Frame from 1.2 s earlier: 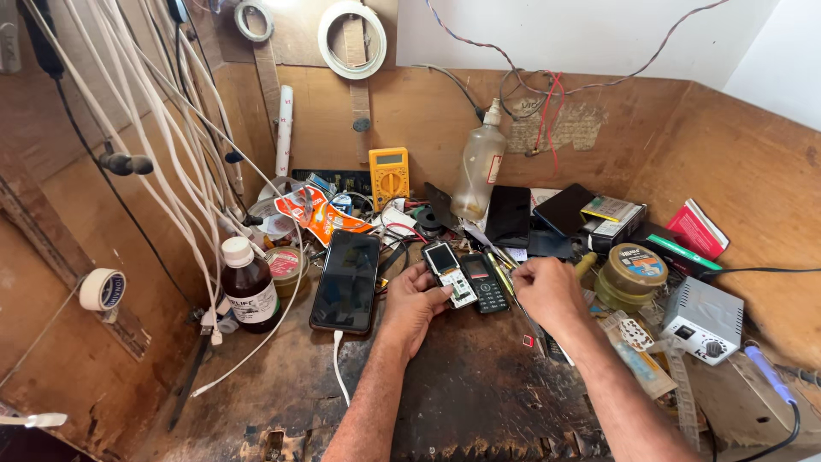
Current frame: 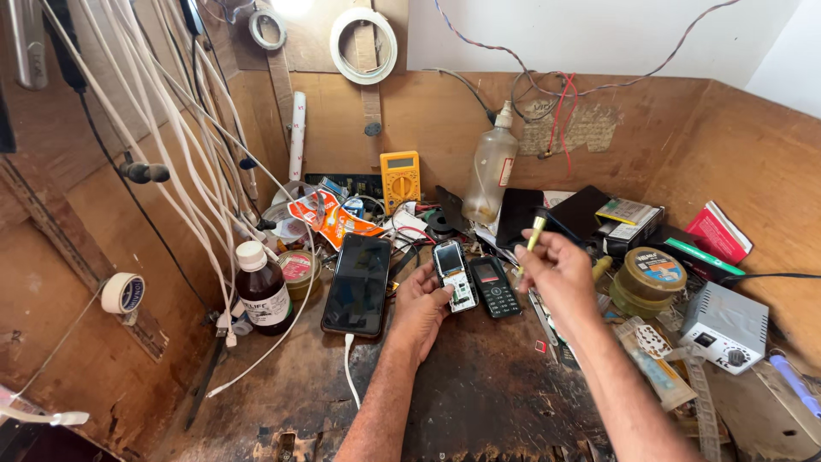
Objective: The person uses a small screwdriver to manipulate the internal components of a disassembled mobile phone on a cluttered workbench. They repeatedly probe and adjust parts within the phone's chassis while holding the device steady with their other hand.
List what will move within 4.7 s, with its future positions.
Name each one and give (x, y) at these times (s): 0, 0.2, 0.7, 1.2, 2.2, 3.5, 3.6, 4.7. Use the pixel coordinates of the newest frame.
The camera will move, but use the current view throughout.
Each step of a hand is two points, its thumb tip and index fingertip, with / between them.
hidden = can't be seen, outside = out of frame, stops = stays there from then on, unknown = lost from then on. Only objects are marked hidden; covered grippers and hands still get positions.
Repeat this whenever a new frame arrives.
small yellow screwdriver: (531, 244) (521, 265) (514, 278) (509, 285) (518, 279) (518, 257) (513, 257) (521, 260)
left hand: (451, 288)/(442, 258) (448, 287)/(438, 257) (445, 286)/(437, 257) (440, 281)/(441, 250) (469, 283)/(456, 258) (468, 294)/(447, 251) (469, 294)/(448, 248) (475, 295)/(460, 260)
right hand: (519, 254)/(521, 238) (512, 263)/(507, 260) (490, 279)/(486, 277) (482, 283)/(482, 284) (497, 274)/(495, 274) (493, 246)/(492, 251) (487, 249)/(488, 254) (502, 249)/(497, 253)

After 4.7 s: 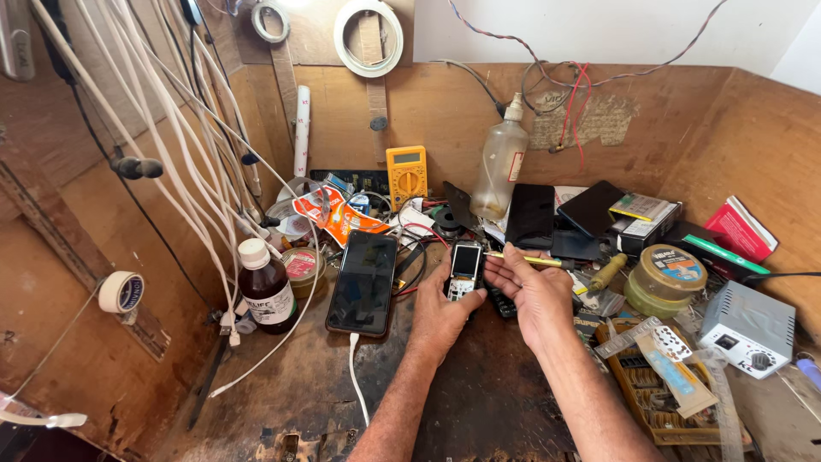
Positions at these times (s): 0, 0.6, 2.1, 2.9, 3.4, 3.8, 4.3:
disassembled white keypad phone: (463, 271) (460, 270) (444, 262) (448, 273) stops
small yellow screwdriver: (531, 259) (525, 259) (489, 268) (495, 223) (485, 226) (481, 212) (472, 216)
left hand: (483, 295)/(469, 259) (482, 292)/(472, 258) (457, 280)/(457, 257) (469, 271)/(456, 255) stops
right hand: (512, 248)/(507, 252) (510, 247)/(503, 252) (473, 274)/(475, 290) (481, 227)/(478, 230) (469, 231)/(468, 236) (465, 222)/(465, 223) (458, 228)/(463, 227)

